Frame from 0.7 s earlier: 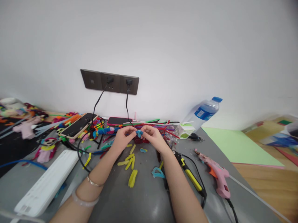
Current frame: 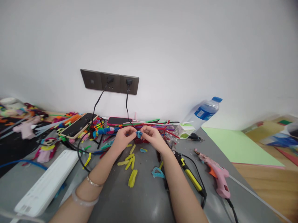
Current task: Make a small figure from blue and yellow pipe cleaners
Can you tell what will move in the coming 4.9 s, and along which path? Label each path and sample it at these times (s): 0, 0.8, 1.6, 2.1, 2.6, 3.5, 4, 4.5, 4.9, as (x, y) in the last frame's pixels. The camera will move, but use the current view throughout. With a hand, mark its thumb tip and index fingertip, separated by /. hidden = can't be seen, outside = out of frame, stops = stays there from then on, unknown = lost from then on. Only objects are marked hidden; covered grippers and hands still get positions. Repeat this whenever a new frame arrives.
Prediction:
right hand: (140, 134)/(141, 134) (141, 133)/(142, 134) (141, 132)/(142, 133) (140, 133)/(142, 133) (141, 131)/(142, 132) (145, 126)/(149, 131) (148, 125)/(149, 132) (151, 123)/(151, 130) (157, 124)/(160, 131)

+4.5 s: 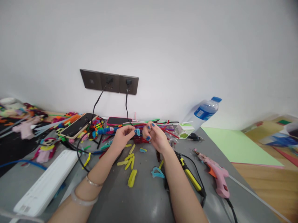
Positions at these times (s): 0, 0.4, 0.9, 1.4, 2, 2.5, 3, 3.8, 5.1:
right hand: (151, 123)/(150, 130) (156, 124)/(160, 131) (161, 122)/(161, 131) (151, 128)/(155, 132) (150, 124)/(151, 133) (141, 131)/(142, 132) (140, 132)/(141, 134) (140, 132)/(141, 134) (138, 137)/(138, 129)

